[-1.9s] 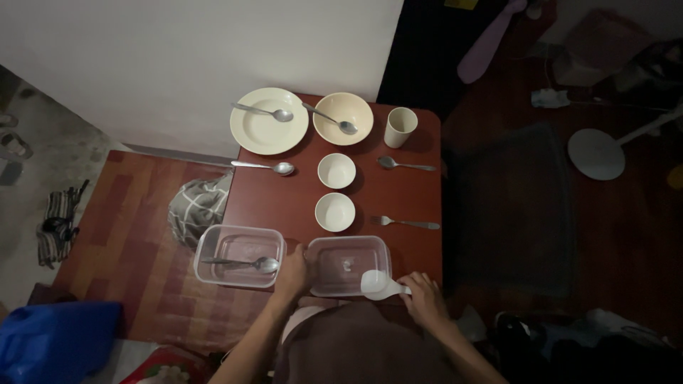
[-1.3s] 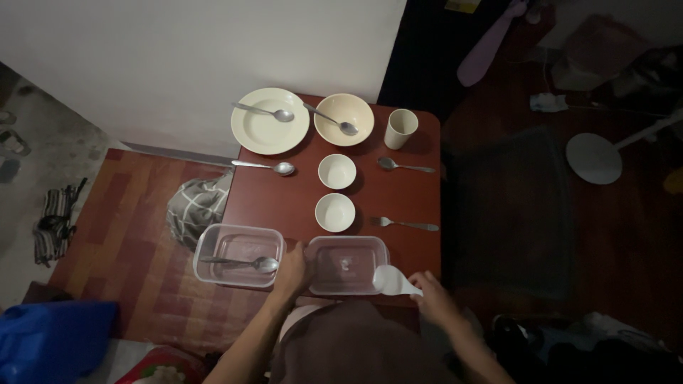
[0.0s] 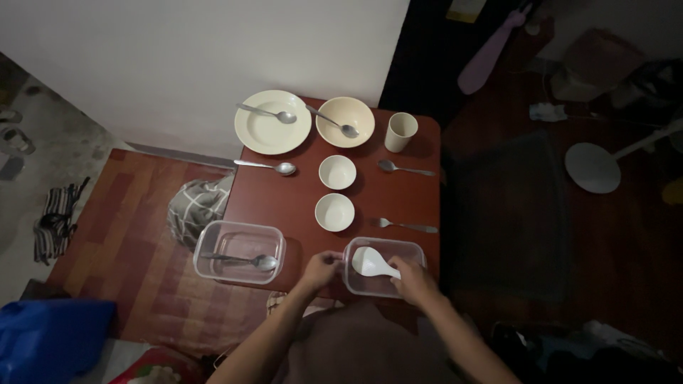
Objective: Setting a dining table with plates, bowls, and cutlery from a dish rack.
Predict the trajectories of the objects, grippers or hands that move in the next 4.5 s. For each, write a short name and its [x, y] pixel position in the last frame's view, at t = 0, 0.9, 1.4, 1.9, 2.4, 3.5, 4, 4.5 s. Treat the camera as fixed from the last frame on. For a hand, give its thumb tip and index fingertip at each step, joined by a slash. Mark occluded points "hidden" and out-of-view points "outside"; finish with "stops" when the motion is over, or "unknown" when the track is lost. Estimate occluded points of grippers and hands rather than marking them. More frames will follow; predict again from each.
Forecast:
left hand: [341, 262]/[344, 258] [304, 224]/[317, 232] [251, 263]/[271, 273] [117, 293]/[152, 293] outside/[3, 270] outside outside outside
right hand: [393, 281]/[390, 267] [396, 221]/[388, 218] [349, 226]/[334, 237] [234, 222]/[224, 235] [69, 199]/[68, 214] outside outside outside

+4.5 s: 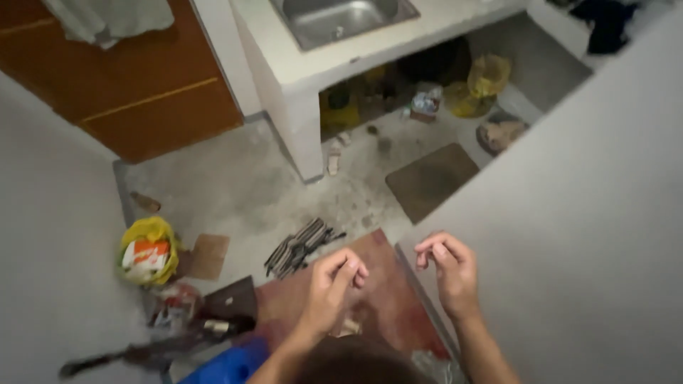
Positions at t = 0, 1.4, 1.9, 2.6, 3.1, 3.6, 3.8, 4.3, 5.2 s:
left hand: [355, 261]/[361, 277] outside/[432, 3] outside outside outside outside outside outside outside
right hand: [437, 246]/[420, 251] outside outside outside outside outside outside outside outside

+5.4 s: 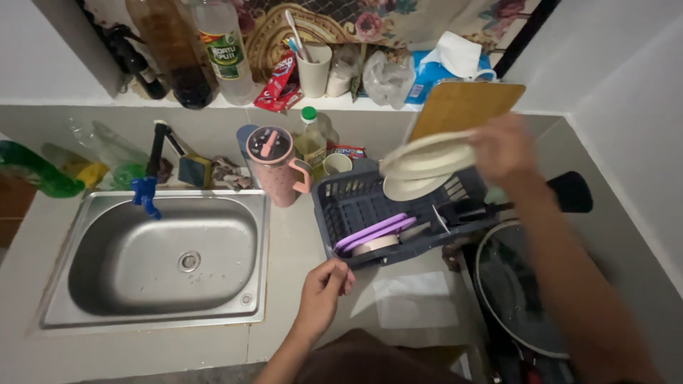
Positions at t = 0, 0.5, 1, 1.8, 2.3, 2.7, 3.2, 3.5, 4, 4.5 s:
cream dinner plate: [431, 155] [422, 189] [340, 222] [65, 368] outside outside outside outside hidden hidden
left hand: [344, 264]/[351, 283] [347, 275]/[355, 288] [300, 349]/[315, 355] outside outside outside outside unknown
right hand: [478, 141]/[470, 138] [478, 210]/[465, 198] [394, 233]/[371, 220] outside outside outside outside unknown

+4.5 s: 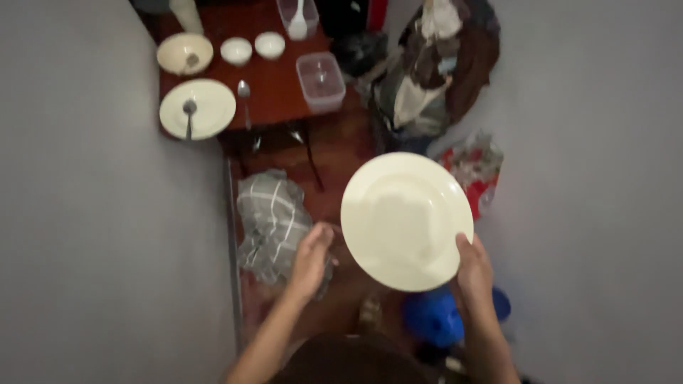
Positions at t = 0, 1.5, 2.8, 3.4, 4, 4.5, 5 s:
cream dinner plate: [407, 221] [283, 81] [267, 104] stops
metal spoon: [245, 102] [245, 102] hidden hidden hidden [239, 93] [233, 113]
left hand: [328, 231]/[339, 235] [269, 112]/[266, 118] [257, 135]/[259, 137] [248, 133]/[248, 140] [245, 136]/[246, 144] [245, 134]/[246, 134] [235, 115]/[237, 117]
right hand: [465, 238]/[456, 226] [307, 50]/[300, 48] [270, 77]/[267, 77] stops

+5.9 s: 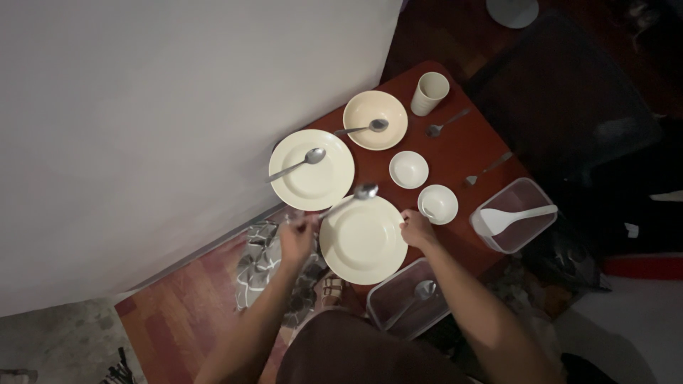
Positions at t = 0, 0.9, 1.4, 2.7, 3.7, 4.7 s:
metal spoon: [341, 204] [347, 237] [348, 240] [357, 251] [357, 251] hidden
left hand: [314, 219]/[319, 224] [318, 251]/[321, 253] [317, 260]/[322, 258] [331, 292]/[341, 285] outside outside
right hand: [402, 224]/[401, 218] [402, 220]/[402, 215] [404, 223]/[403, 219] [535, 281]/[518, 272] outside outside

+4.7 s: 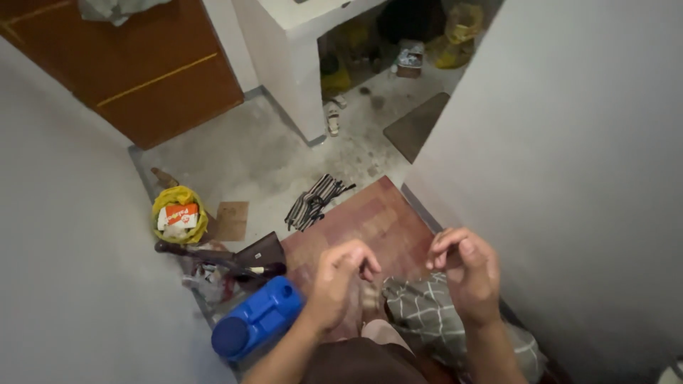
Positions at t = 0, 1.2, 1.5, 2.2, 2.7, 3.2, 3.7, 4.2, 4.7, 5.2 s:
left hand: [360, 255]/[374, 272] [353, 9]/[356, 10] outside outside outside outside outside outside outside outside
right hand: [465, 243]/[439, 251] outside outside outside outside outside outside outside outside outside

